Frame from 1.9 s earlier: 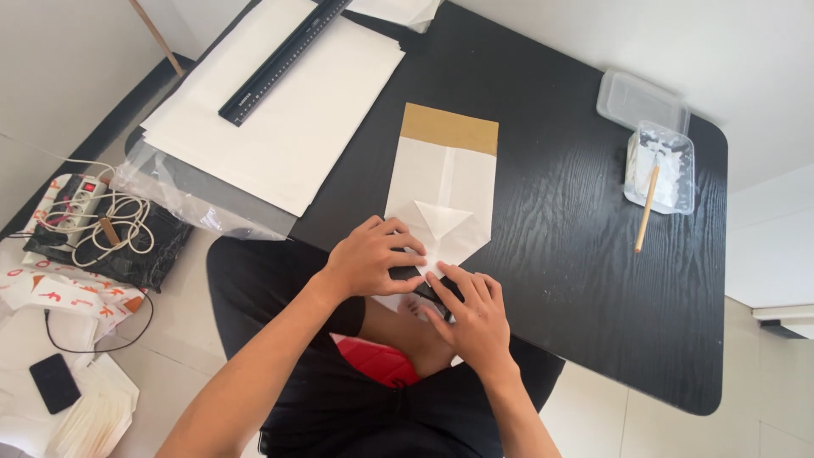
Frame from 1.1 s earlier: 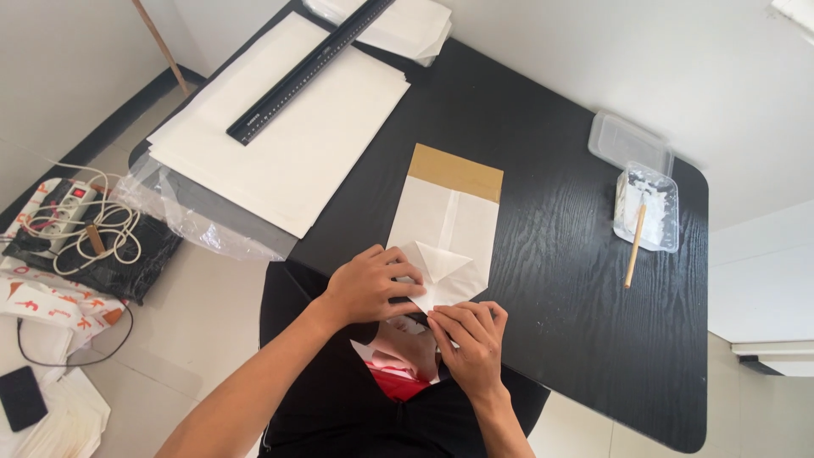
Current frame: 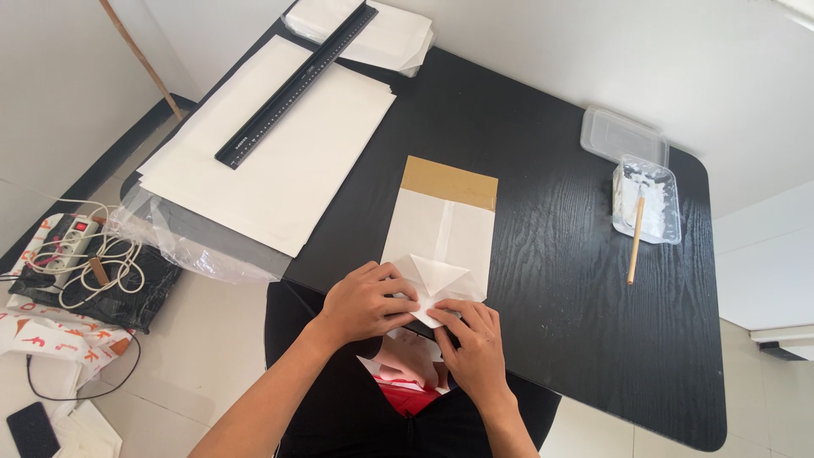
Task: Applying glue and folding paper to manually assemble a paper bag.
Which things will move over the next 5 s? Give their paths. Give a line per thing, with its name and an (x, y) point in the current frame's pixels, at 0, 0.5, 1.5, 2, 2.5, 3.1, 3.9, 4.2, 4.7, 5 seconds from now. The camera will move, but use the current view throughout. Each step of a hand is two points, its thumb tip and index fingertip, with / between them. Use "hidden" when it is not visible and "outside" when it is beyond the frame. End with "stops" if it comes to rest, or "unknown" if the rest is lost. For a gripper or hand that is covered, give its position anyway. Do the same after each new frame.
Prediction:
left hand: (420, 309)/(413, 310) (419, 320)/(412, 315) (418, 330)/(435, 317) (422, 318)/(419, 318) (421, 316)/(413, 315) (417, 313)/(409, 312) (426, 330)/(413, 315) (421, 311)/(417, 302) (419, 295)/(414, 295) (416, 299)/(412, 295)
right hand: (439, 323)/(429, 314) (433, 334)/(424, 314) (453, 339)/(445, 321) (455, 337)/(447, 322) (459, 337)/(457, 323) (459, 331)/(459, 322) (449, 332)/(457, 319) (450, 322)/(455, 311) (457, 311)/(458, 305) (461, 306)/(462, 308)

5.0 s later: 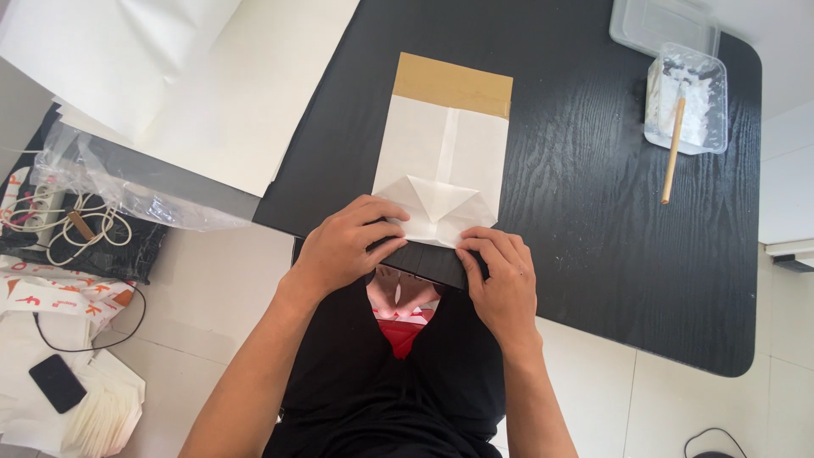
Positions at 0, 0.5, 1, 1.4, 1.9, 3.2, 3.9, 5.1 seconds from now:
left hand: (405, 239)/(401, 235) (407, 243)/(401, 237) (407, 239)/(403, 237) (406, 241)/(398, 237) (409, 242)/(395, 235) (415, 256)/(423, 237) (415, 249)/(408, 245) (420, 234)/(401, 227)
right hand: (459, 244)/(460, 246) (463, 247)/(464, 254) (460, 250)/(462, 251) (460, 251)/(461, 252) (464, 250)/(466, 253) (453, 261)/(454, 247) (457, 258)/(459, 255) (462, 250)/(472, 240)

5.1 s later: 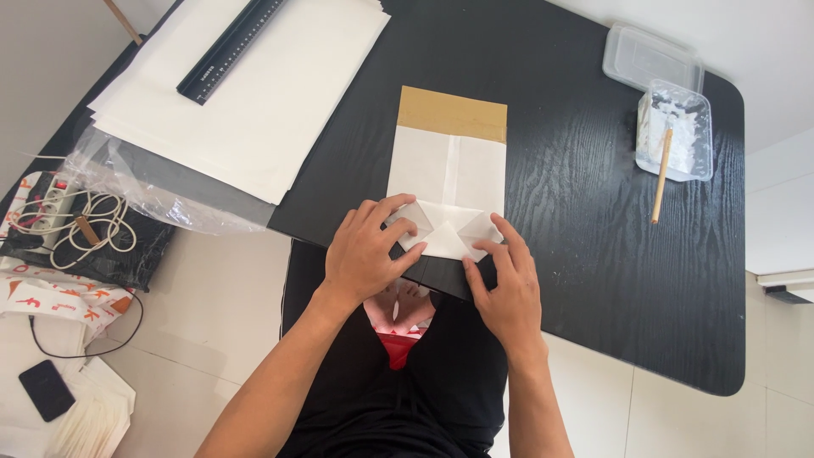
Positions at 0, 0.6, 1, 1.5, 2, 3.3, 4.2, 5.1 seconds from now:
white paper bag with brown band: (449, 174) (449, 174) (450, 175) (447, 176) (451, 162) (477, 138) (470, 127) (470, 127)
wooden glue brush: (663, 170) (663, 170) (663, 170) (663, 170) (663, 170) (751, 138) (809, 167) (811, 165)
left hand: (426, 244)/(408, 237) (424, 241)/(409, 236) (422, 244)/(431, 226) (424, 248)/(443, 229) (433, 244)/(441, 221) (435, 221)/(447, 200) (438, 215)/(448, 192) (430, 206)/(438, 193)
right hand: (466, 261)/(476, 252) (407, 302)/(439, 244) (408, 299)/(434, 244) (411, 308)/(443, 253) (454, 305)/(490, 258) (746, 135)/(743, 131) (802, 159)/(780, 166) outside

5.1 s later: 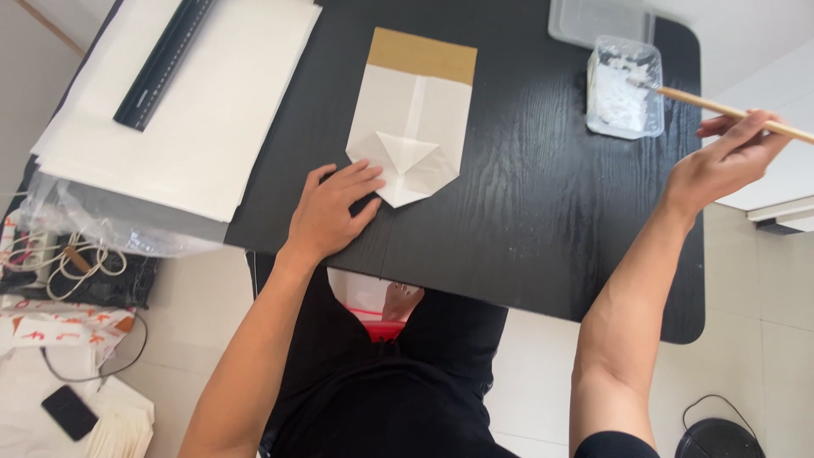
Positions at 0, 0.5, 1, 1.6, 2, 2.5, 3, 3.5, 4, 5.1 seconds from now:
wooden glue brush: (731, 112) (737, 97) (714, 57) (684, 53) (699, 64) (703, 81) (562, 188) (520, 218) (510, 206) (500, 209)
right hand: (766, 117)/(746, 118) (729, 106)/(720, 102) (704, 64)/(695, 70) (682, 67)/(677, 67) (692, 75)/(684, 75) (740, 93)/(724, 93) (594, 198)/(589, 198) (543, 226)/(539, 224) (528, 212)/(527, 212) (525, 212)/(521, 212)

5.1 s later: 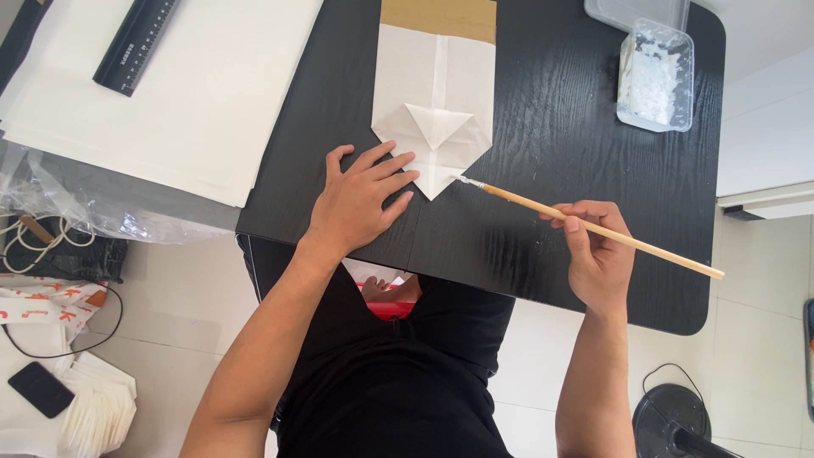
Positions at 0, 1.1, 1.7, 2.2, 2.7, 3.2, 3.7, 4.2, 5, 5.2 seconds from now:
wooden glue brush: (586, 225) (586, 237) (758, 155) (750, 121) (651, 129) (580, 118) (555, 103) (552, 107) (561, 111) (571, 102)
left hand: (412, 192)/(417, 178) (412, 194)/(415, 180) (383, 179)/(399, 170) (383, 180)/(406, 168) (382, 180)/(402, 164) (381, 181)/(399, 166) (373, 175)/(399, 166) stops
right hand: (569, 212)/(562, 211) (566, 222)/(563, 220) (742, 141)/(735, 145) (780, 124)/(757, 123) (643, 126)/(636, 124) (543, 128)/(534, 126) (515, 118)/(508, 119) (514, 121)/(504, 123) (520, 129)/(511, 129) (533, 110)/(518, 112)

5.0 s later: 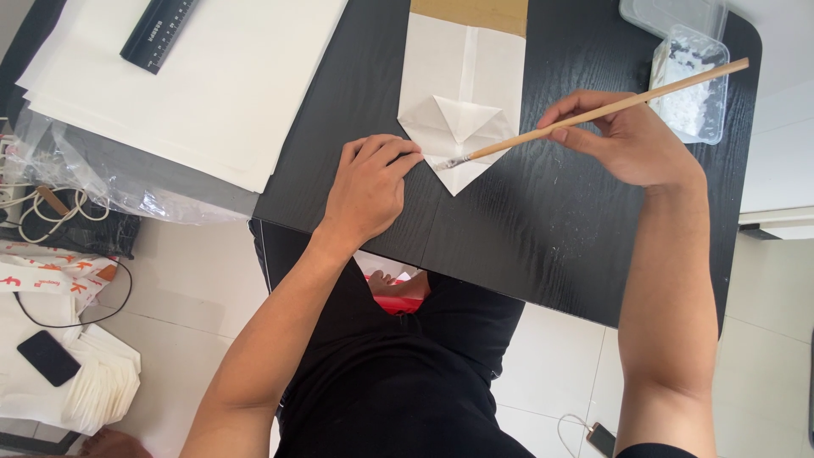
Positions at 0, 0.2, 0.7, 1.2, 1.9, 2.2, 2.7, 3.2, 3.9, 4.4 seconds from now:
wooden glue brush: (593, 114) (604, 105) (600, 105) (593, 109) (601, 114) (591, 111) (654, 193) (624, 233) (611, 248) (611, 243)
right hand: (547, 130)/(538, 130) (563, 112)/(547, 112) (547, 116)/(544, 120) (536, 122)/(534, 127) (541, 132)/(538, 139) (532, 126)/(530, 131) (602, 176)/(598, 173) (572, 214)/(581, 212) (563, 225)/(568, 221) (564, 226)/(566, 219)

